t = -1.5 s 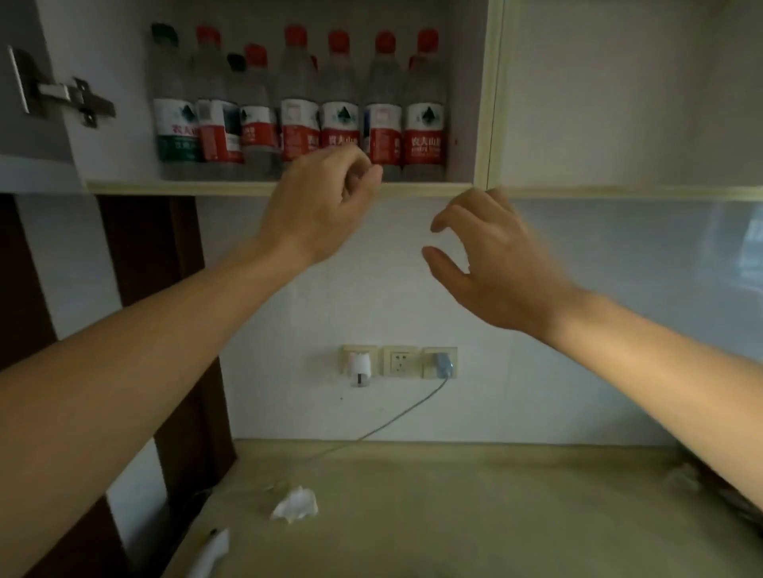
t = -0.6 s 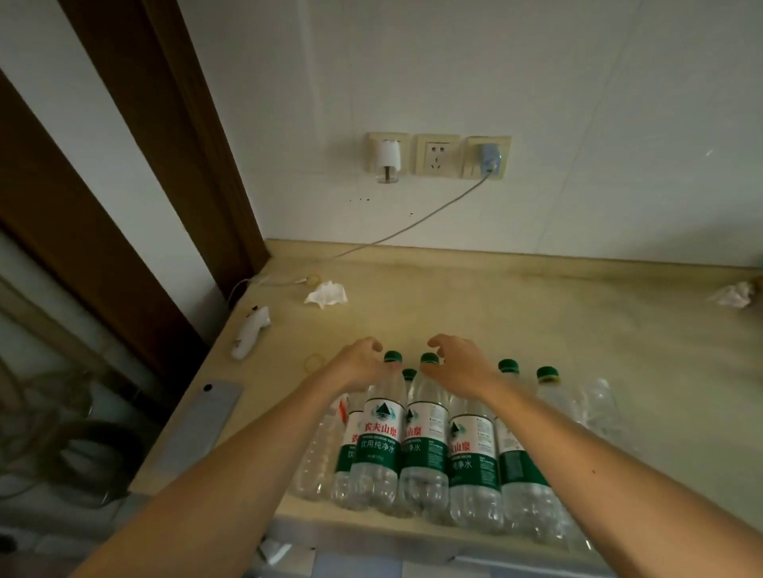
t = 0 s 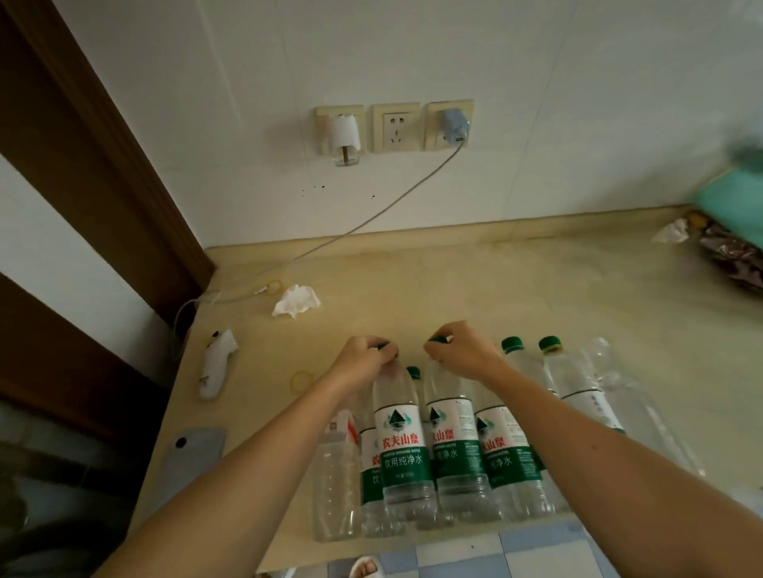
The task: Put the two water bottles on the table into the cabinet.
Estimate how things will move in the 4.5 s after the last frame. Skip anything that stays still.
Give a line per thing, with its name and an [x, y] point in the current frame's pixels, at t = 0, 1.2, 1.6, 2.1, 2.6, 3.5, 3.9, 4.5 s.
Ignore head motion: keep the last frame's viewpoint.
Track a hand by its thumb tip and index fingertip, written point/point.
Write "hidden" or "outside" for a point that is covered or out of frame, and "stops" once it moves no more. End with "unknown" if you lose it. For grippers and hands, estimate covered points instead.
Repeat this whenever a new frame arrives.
green-label water bottle: [402, 439] [413, 295] [400, 302] [402, 300] [647, 41] hidden hidden hidden
green-label water bottle: [454, 435] [466, 285] [453, 300] [463, 285] outside hidden hidden hidden
left hand: [394, 343]/[393, 345] [407, 275]/[395, 254] [420, 325]/[382, 297] [420, 323]/[384, 304] [552, 154]/[507, 81] unknown
right hand: [424, 343]/[428, 346] [443, 272]/[447, 255] [452, 340]/[438, 301] [445, 319]/[443, 285] [609, 165]/[634, 105] unknown

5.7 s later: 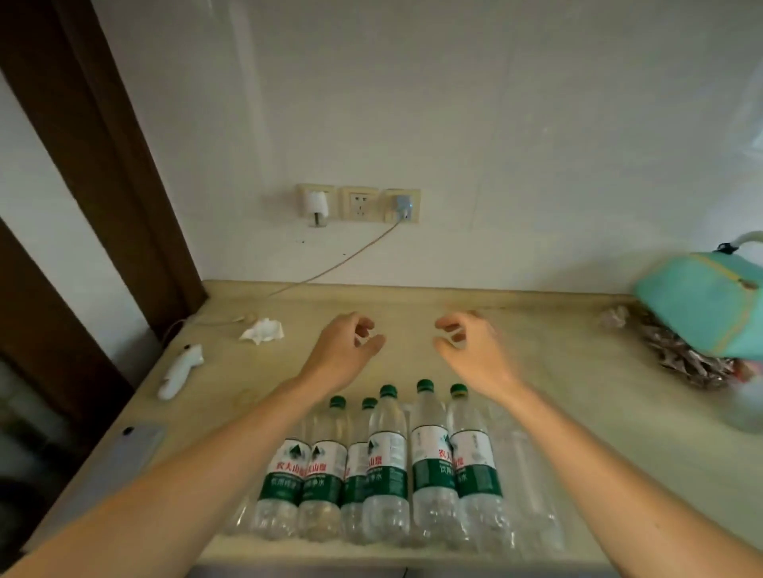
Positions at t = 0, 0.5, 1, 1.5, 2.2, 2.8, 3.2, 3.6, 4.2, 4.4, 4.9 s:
green-label water bottle: [386, 465] [386, 465] [384, 453] [406, 330] [410, 327] [394, 335] [395, 322] [433, 220] outside outside outside
green-label water bottle: [432, 462] [432, 462] [430, 458] [440, 332] [443, 325] [431, 331] [443, 315] [502, 231] outside outside outside
left hand: [383, 333]/[374, 325] [395, 384]/[381, 379] [389, 375]/[387, 376] [388, 304]/[384, 289] [405, 308]/[396, 290] [412, 358]/[386, 339] [410, 350]/[388, 328] [450, 256]/[419, 220] outside outside outside
right hand: [436, 339]/[433, 325] [425, 372]/[427, 364] [413, 378]/[427, 392] [426, 314]/[424, 299] [433, 307]/[433, 288] [421, 358]/[430, 331] [427, 344]/[442, 317] [468, 270]/[498, 237] outside outside outside

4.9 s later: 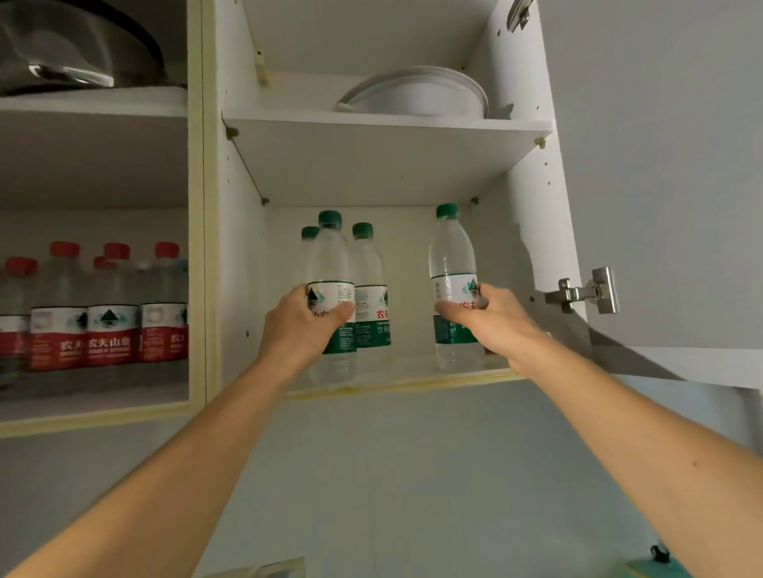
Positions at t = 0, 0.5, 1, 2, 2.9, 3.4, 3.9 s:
green-label water bottle: [331, 298] [377, 297] [383, 298] [393, 301] stops
green-label water bottle: [454, 288] [441, 293] [443, 295] [431, 288] stops
left hand: [349, 300]/[331, 292] [396, 302]/[373, 301] [403, 303]/[378, 301] [346, 480]/[329, 542] outside outside outside
right hand: [436, 299]/[446, 291] [425, 306]/[433, 299] [426, 306]/[435, 303] [409, 510]/[428, 573] outside outside outside

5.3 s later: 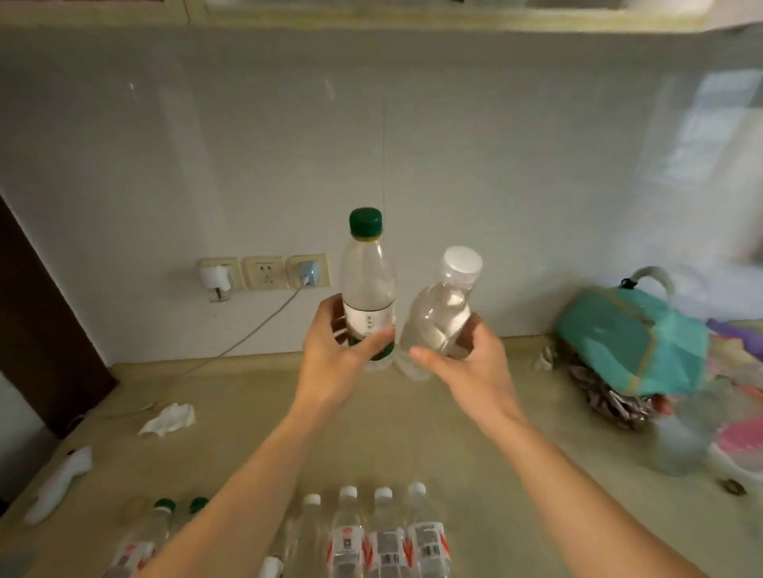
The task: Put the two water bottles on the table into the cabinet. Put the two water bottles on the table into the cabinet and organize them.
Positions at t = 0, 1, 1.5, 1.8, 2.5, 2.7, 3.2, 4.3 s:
green-label bottle with yellow neck ring: [368, 290] outside outside outside outside stops
clear unlabeled white-cap bottle: [438, 313] outside outside outside outside stops
white-cap bottle with red-white label: [386, 536] [386, 536] [386, 536] [386, 536] [386, 536] [386, 536] [386, 536] [390, 577]
white-cap bottle with red-white label: [427, 534] [427, 534] [427, 534] [427, 534] [427, 534] [427, 534] [427, 534] [433, 568]
left hand: [392, 332]/[359, 298] outside outside outside outside outside [319, 241]/[312, 244] [394, 481]/[385, 482]
right hand: [410, 350]/[435, 317] outside outside outside outside outside [396, 278]/[390, 268] [411, 488]/[414, 486]

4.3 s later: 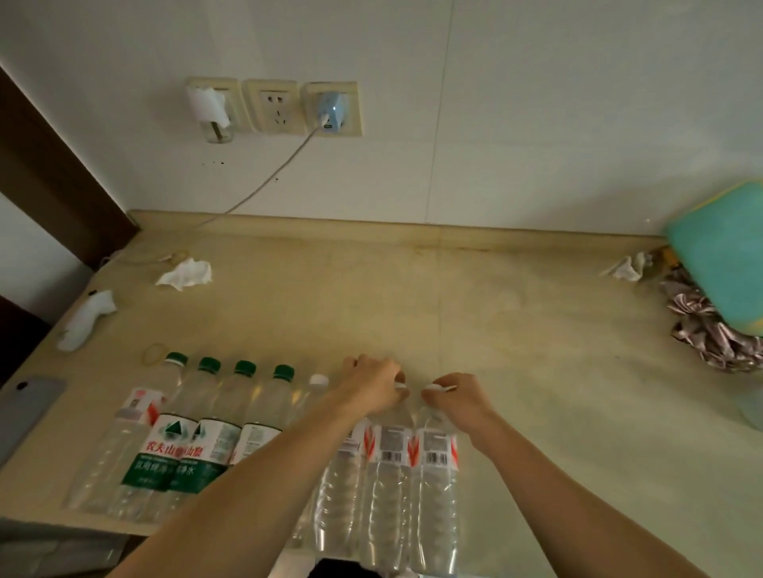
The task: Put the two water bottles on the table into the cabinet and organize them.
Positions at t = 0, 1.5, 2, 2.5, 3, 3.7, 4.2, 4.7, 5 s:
white-cap bottle with red-white label: [389, 477] [390, 307] [390, 310] [377, 265] hidden hidden hidden hidden hidden
white-cap bottle with red-white label: [435, 483] [445, 316] [448, 321] [476, 278] hidden hidden hidden hidden hidden
left hand: [409, 383]/[400, 381] [402, 325]/[378, 278] [409, 345]/[388, 307] [404, 316]/[382, 272] unknown
right hand: [427, 393]/[431, 390] [426, 328]/[469, 275] [423, 361]/[444, 324] [430, 327]/[462, 291] unknown

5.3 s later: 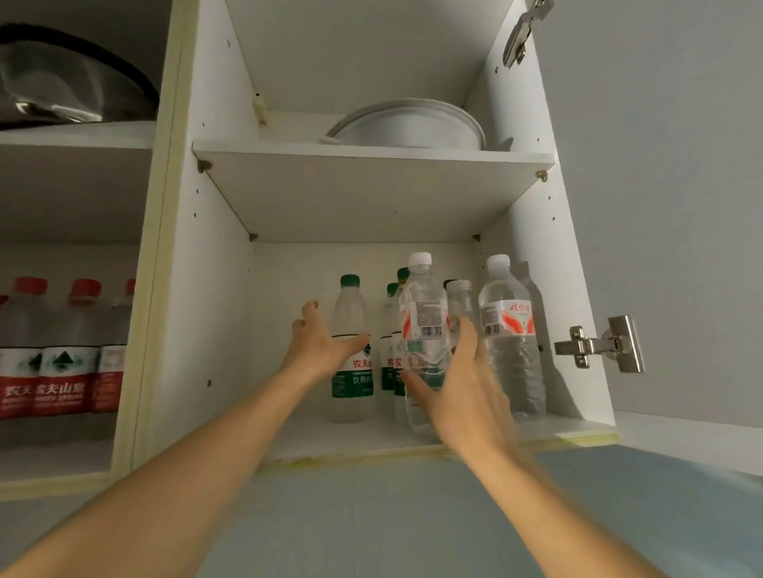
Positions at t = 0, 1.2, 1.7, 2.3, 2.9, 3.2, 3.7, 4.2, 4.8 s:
green-label water bottle: [351, 348] [275, 354] [267, 360] [252, 353] stops
green-label bottle with yellow neck ring: [401, 298] [401, 298] [401, 298] [401, 298] [401, 298] [401, 298] [401, 298] [401, 298] [399, 348]
white-cap bottle with red-white label: [424, 340] [426, 339] [425, 341] [364, 343] [308, 350] [305, 353] [295, 351] [279, 354] [279, 354]
left hand: [368, 336]/[316, 299] [302, 377]/[296, 315] [303, 366]/[292, 305] [225, 329]/[220, 283] [212, 345]/[213, 305] [214, 345]/[211, 309] [211, 345]/[208, 313] [220, 339]/[211, 311] [265, 354]/[235, 318]
right hand: [399, 372]/[456, 314] [411, 376]/[451, 319] [409, 377]/[451, 320] [345, 385]/[382, 345] [292, 389]/[325, 353] [288, 390]/[323, 353] [273, 391]/[313, 369] [318, 323]/[335, 316] [395, 361]/[428, 323]

